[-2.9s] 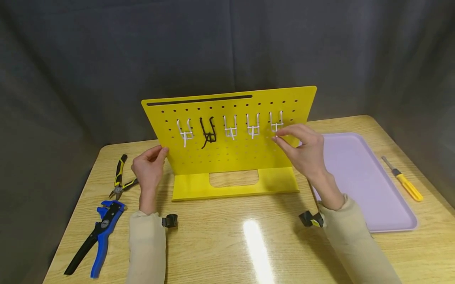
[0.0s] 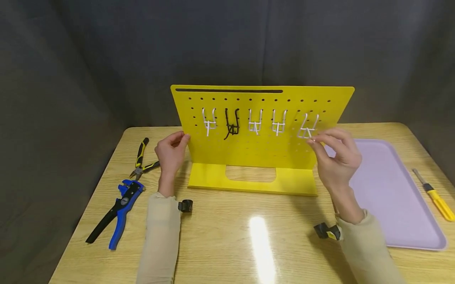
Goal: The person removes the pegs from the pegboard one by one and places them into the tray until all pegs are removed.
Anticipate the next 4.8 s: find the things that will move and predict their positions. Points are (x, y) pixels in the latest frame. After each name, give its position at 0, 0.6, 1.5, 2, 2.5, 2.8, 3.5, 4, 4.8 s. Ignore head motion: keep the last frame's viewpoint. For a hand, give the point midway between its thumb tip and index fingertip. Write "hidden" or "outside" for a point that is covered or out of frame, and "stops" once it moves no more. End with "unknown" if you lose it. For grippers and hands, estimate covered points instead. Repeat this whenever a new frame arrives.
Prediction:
white wire peg hook: (308, 129) (308, 129) (331, 141) (339, 150) (343, 156) (344, 158) (338, 158) stops
right hand: (308, 138) (311, 138) (336, 148) (349, 150) (352, 153) (351, 152) (343, 150) (340, 150) (338, 150)

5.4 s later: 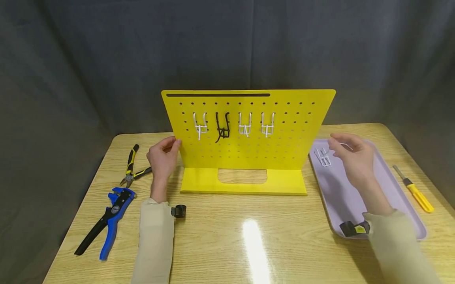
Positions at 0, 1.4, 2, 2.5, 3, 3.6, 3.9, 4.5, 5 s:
white wire peg hook: (267, 125) (267, 125) (268, 124) (268, 125) (267, 125) (266, 132) (273, 138) (299, 147) (322, 157)
right hand: (324, 138) (270, 138) (262, 139) (264, 137) (266, 134) (268, 136) (277, 139) (303, 144) (328, 151)

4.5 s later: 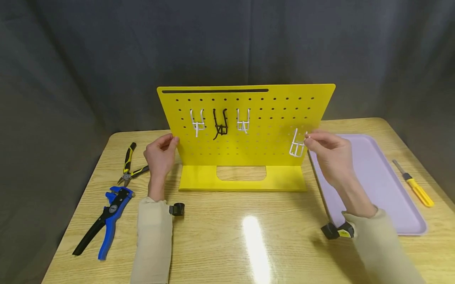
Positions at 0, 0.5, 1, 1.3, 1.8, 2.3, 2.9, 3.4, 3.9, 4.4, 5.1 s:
white wire peg hook: (298, 144) (322, 153) (346, 157) (351, 159) (346, 156) (342, 156) stops
right hand: (303, 140) (327, 147) (350, 150) (352, 151) (346, 148) (345, 148) (346, 149) (357, 136) (341, 131) (308, 136) (269, 131)

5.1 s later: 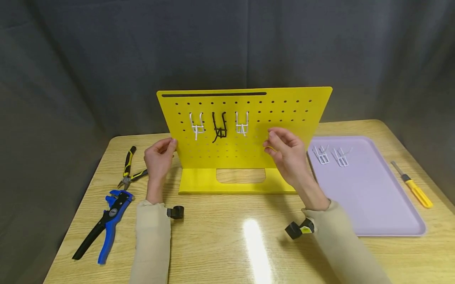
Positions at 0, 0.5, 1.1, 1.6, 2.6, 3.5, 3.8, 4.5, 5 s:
white wire peg hook: (242, 124) (242, 124) (242, 124) (242, 124) (242, 125) (264, 147) (282, 152) (334, 157) (359, 159)
right hand: (267, 133) (249, 136) (244, 136) (243, 134) (245, 133) (271, 151) (289, 154) (339, 156) (365, 156)

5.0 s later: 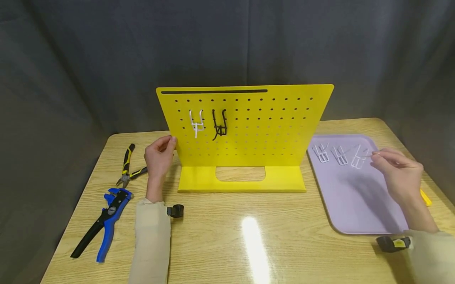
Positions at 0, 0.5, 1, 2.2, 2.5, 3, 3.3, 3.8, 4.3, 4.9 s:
right hand: (365, 154) (366, 157) (368, 155) (361, 156) (361, 155) (383, 128) (348, 130) (296, 135) (252, 140) (229, 135)

